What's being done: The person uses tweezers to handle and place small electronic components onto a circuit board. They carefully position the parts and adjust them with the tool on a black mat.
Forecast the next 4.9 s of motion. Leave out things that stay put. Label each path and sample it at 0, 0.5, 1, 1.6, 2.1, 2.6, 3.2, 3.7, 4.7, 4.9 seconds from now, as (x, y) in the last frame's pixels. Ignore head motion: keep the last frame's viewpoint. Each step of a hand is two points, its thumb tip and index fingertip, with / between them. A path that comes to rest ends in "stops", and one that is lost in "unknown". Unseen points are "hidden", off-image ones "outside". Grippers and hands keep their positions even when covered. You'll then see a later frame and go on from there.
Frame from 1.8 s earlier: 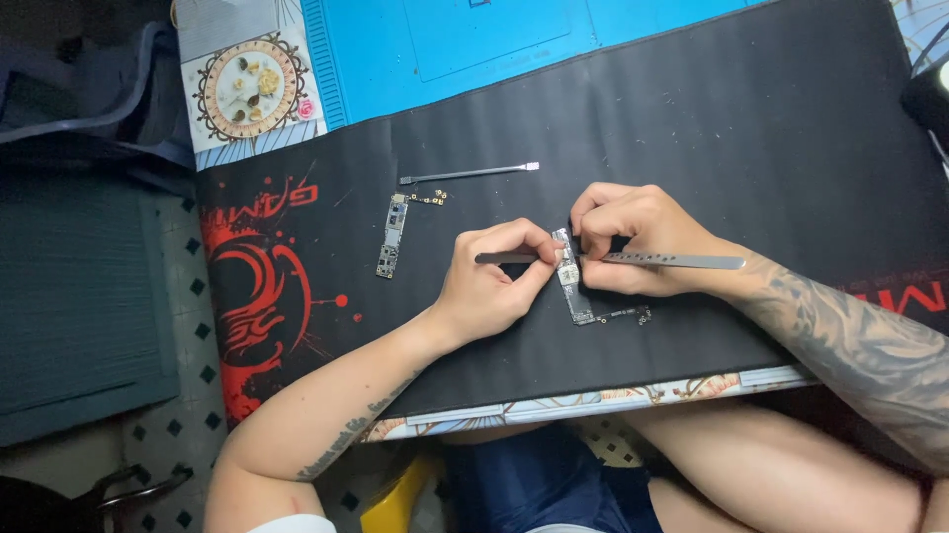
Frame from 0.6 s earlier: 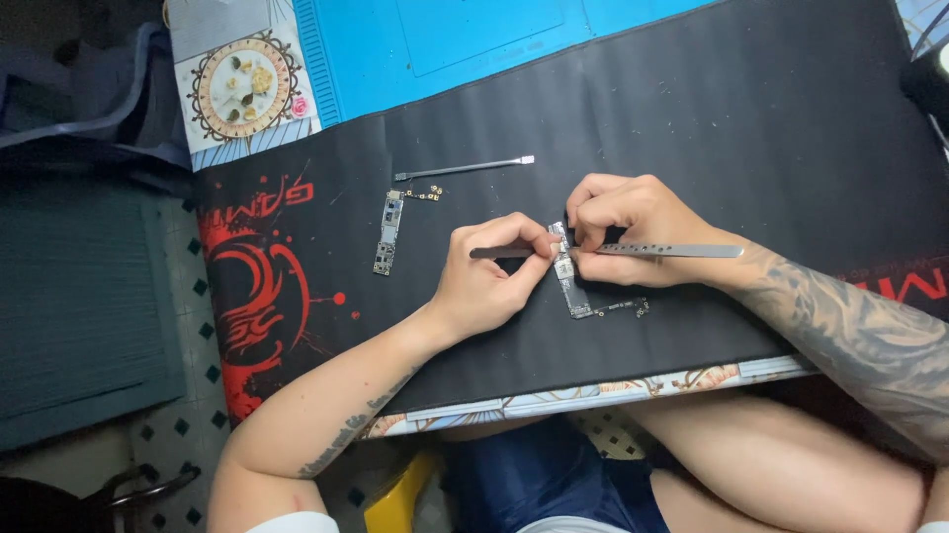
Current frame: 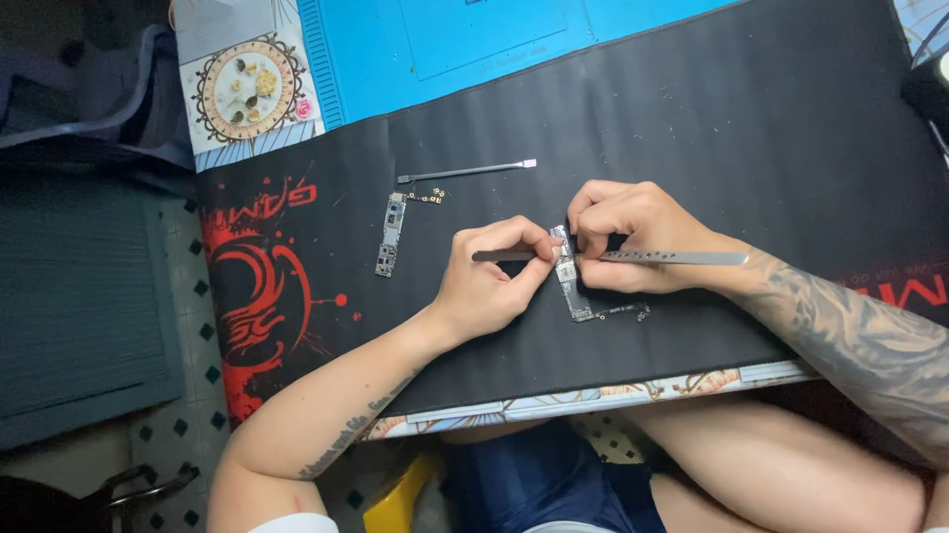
silver perforated tweezers: (666, 258) (662, 263) (655, 233) (654, 239) (655, 242) (656, 243) (654, 246) (664, 231) (629, 404) (619, 405)
black tweezers: (513, 255) (514, 257) (472, 248) (496, 256) (497, 259) (497, 258) (495, 259) (489, 267) (517, 307) (512, 303)
left hand: (549, 253)/(548, 260) (550, 254)/(549, 260) (532, 242)/(510, 251) (536, 259)/(533, 260) (535, 260)/(533, 265) (536, 261)/(533, 264) (531, 262)/(532, 265) (528, 266)/(521, 274) (551, 324)/(550, 326) (548, 319)/(548, 321)
right hand: (577, 262)/(597, 267) (578, 265)/(599, 271) (560, 251)/(582, 240) (582, 262)/(589, 260) (582, 265)/(589, 266) (582, 266)/(589, 267) (583, 266)/(593, 271) (577, 229)/(584, 217) (580, 348)/(587, 365) (583, 350)/(586, 368)

